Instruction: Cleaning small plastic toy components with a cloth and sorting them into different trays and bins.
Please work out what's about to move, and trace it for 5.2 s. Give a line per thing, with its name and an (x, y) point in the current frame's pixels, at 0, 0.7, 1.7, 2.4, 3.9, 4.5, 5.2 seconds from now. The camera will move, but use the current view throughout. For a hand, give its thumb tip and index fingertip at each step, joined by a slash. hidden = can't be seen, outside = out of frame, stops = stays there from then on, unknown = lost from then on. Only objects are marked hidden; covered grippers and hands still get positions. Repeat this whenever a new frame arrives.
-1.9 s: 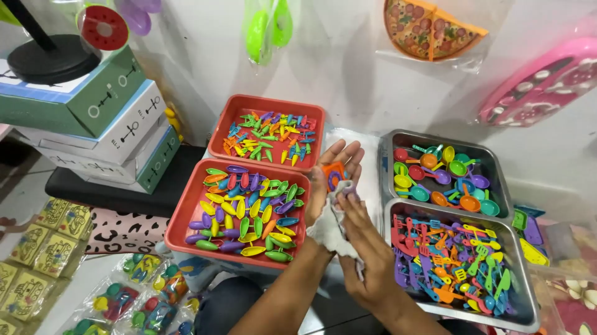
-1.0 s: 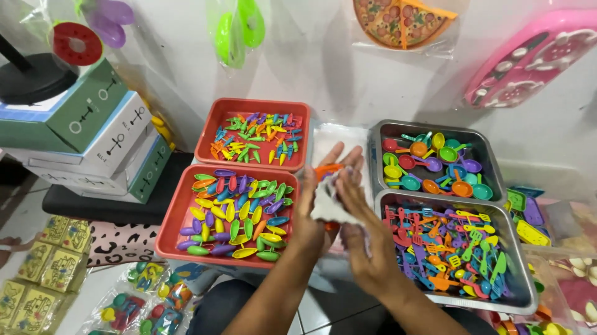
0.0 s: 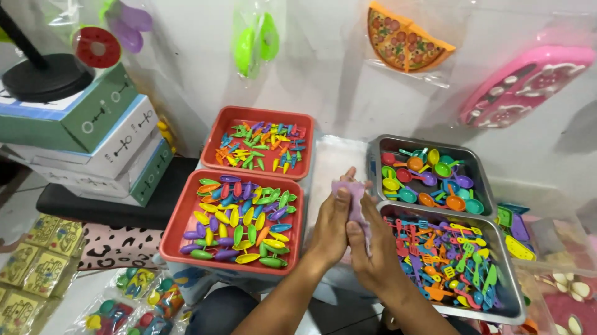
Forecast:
purple and white cloth: (354, 205) (335, 219) (324, 245) (375, 217) (439, 186) (394, 211) (373, 213)
orange toy stove: hidden hidden (323, 192) (339, 186) (355, 190) hidden hidden
left hand: (340, 193)/(356, 173) (305, 173)/(345, 154) (315, 172)/(330, 154) (346, 191)/(329, 158) (371, 194)/(351, 163) (387, 213)/(378, 200) (364, 215)/(363, 202)
right hand: (353, 225)/(353, 194) (325, 240)/(334, 193) (334, 246)/(323, 231) (357, 239)/(359, 221) (439, 177)/(445, 180) (400, 218)/(395, 203) (390, 215)/(394, 200)

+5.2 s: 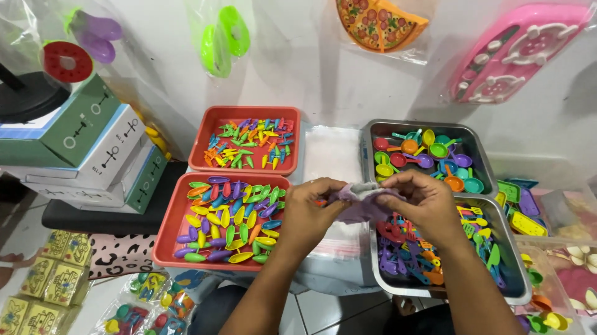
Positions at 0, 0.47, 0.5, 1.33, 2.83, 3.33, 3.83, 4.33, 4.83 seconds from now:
purple and white cloth: (362, 202) (362, 213) (362, 212) (362, 216) hidden (280, 170) (330, 175) (337, 188) (358, 183)
small blue toy pot: hidden hidden hidden hidden hidden hidden (590, 261) (349, 182) (381, 175)
left hand: (352, 205)/(349, 192) (340, 209)/(365, 200) (340, 208)/(365, 200) (364, 228)/(358, 215) unknown
right hand: (380, 202)/(384, 187) (371, 214)/(369, 180) (370, 213)/(365, 191) (397, 181)/(388, 187) (507, 271)/(505, 258) (489, 270)/(496, 263) (589, 267)/outside (340, 196)/(347, 172) (377, 185)/(384, 168)

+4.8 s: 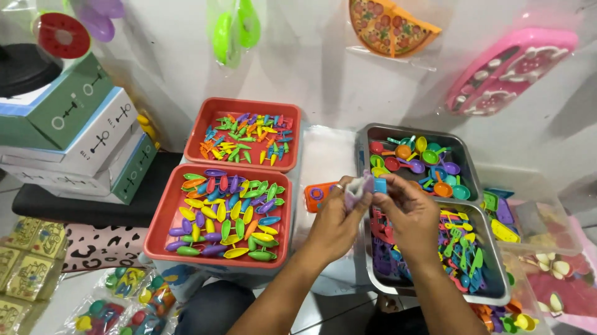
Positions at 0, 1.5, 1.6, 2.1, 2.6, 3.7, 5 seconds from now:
purple and white cloth: (357, 193) (357, 196) (354, 192) (364, 180) (360, 193) (362, 192) (350, 201)
small blue toy pot: (379, 186) (383, 194) (392, 190) (365, 198) (381, 189) (375, 197) (370, 208)
left hand: (367, 203)/(373, 200) (345, 184)/(358, 214) (342, 182)/(354, 214) (347, 189)/(363, 222) (352, 194)/(371, 197) (342, 188)/(373, 179) (337, 208)/(356, 210)
right hand: (374, 196)/(381, 180) (374, 206)/(388, 181) (374, 202)/(389, 180) (357, 210)/(370, 186) (368, 204)/(382, 178) (365, 211)/(379, 183) (360, 218)/(366, 194)

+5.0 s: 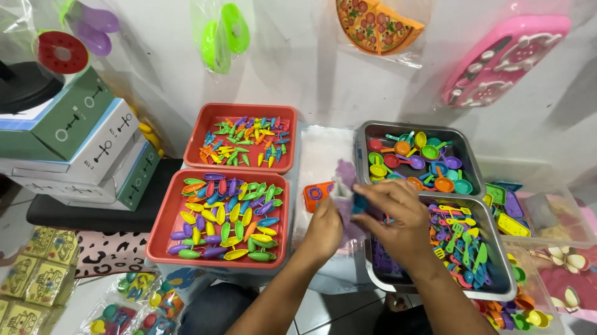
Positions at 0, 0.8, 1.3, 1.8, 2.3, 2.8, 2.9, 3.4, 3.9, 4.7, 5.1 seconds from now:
purple and white cloth: (344, 197) (350, 192) (360, 194) (348, 193) (351, 192) (348, 195) (347, 195) (352, 202) (354, 204) (353, 207) (346, 201)
small blue toy pot: (359, 203) (363, 189) (366, 188) (369, 187) (364, 189) (364, 190) (363, 190) (366, 186) (367, 188) (362, 194) (360, 196)
left hand: (331, 205)/(351, 206) (347, 190)/(352, 184) (367, 196)/(359, 182) (350, 191)/(346, 190) (351, 200)/(354, 184) (346, 199)/(348, 185) (345, 199)/(348, 185) (349, 199)/(345, 194) (347, 202)/(345, 188) (353, 209)/(351, 193) (343, 201)/(348, 184)
right hand: (351, 214)/(355, 189) (362, 210)/(369, 172) (360, 205)/(362, 189) (366, 199)/(362, 177) (365, 198)/(366, 186) (361, 199)/(361, 182) (362, 200)/(360, 183) (372, 197)/(371, 181) (370, 203)/(372, 188) (362, 204)/(361, 194) (369, 199)/(367, 189)

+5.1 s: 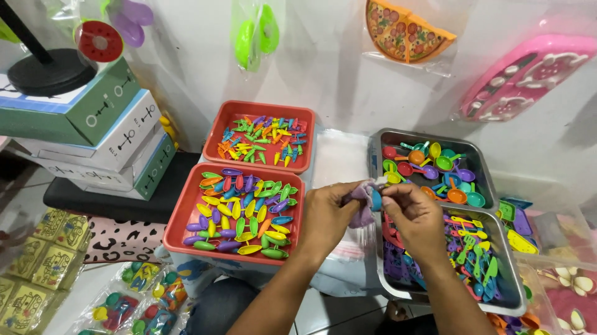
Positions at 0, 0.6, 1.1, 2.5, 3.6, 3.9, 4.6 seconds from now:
purple and white cloth: (364, 202) (340, 183) (295, 165) (324, 167) (329, 171) (333, 170) (336, 171)
small blue toy pot: (376, 199) (378, 179) (341, 172) hidden hidden hidden hidden
left hand: (360, 202)/(367, 185) (335, 180)/(338, 175) (251, 148)/(280, 142) (321, 171)/(314, 159) (326, 169)/(318, 161) (329, 169)/(319, 164) (326, 170)/(324, 166)
right hand: (385, 202)/(383, 192) (391, 180)/(390, 168) (342, 172)/(342, 163) (415, 167)/(409, 164) (467, 166)/(462, 157) (451, 169)/(442, 154) (442, 165)/(446, 163)

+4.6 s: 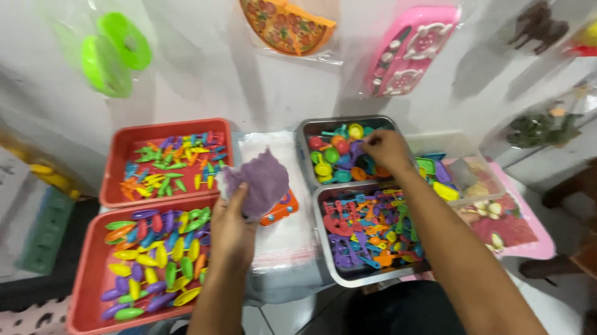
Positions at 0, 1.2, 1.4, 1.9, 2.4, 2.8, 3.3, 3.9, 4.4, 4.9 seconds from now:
purple and white cloth: (256, 182) (297, 199) (303, 203) (290, 208) (291, 198) (292, 205) (308, 226) (276, 198) (304, 206) (315, 207)
left hand: (244, 184)/(243, 179) (302, 202)/(297, 193) (300, 209)/(297, 204) (286, 206)/(280, 189) (282, 203)/(297, 207) (278, 202)/(287, 191) (293, 207)/(307, 201) (272, 194)/(278, 215) (303, 209)/(293, 218) (309, 218)/(305, 225)
right hand: (363, 145)/(366, 142) (320, 209)/(313, 210) (322, 207)/(318, 207) (311, 218)/(304, 204) (303, 218)/(299, 207) (314, 210)/(304, 208) (316, 210)/(310, 211) (300, 216)/(300, 213) (318, 198)/(311, 182) (337, 198)/(333, 172)

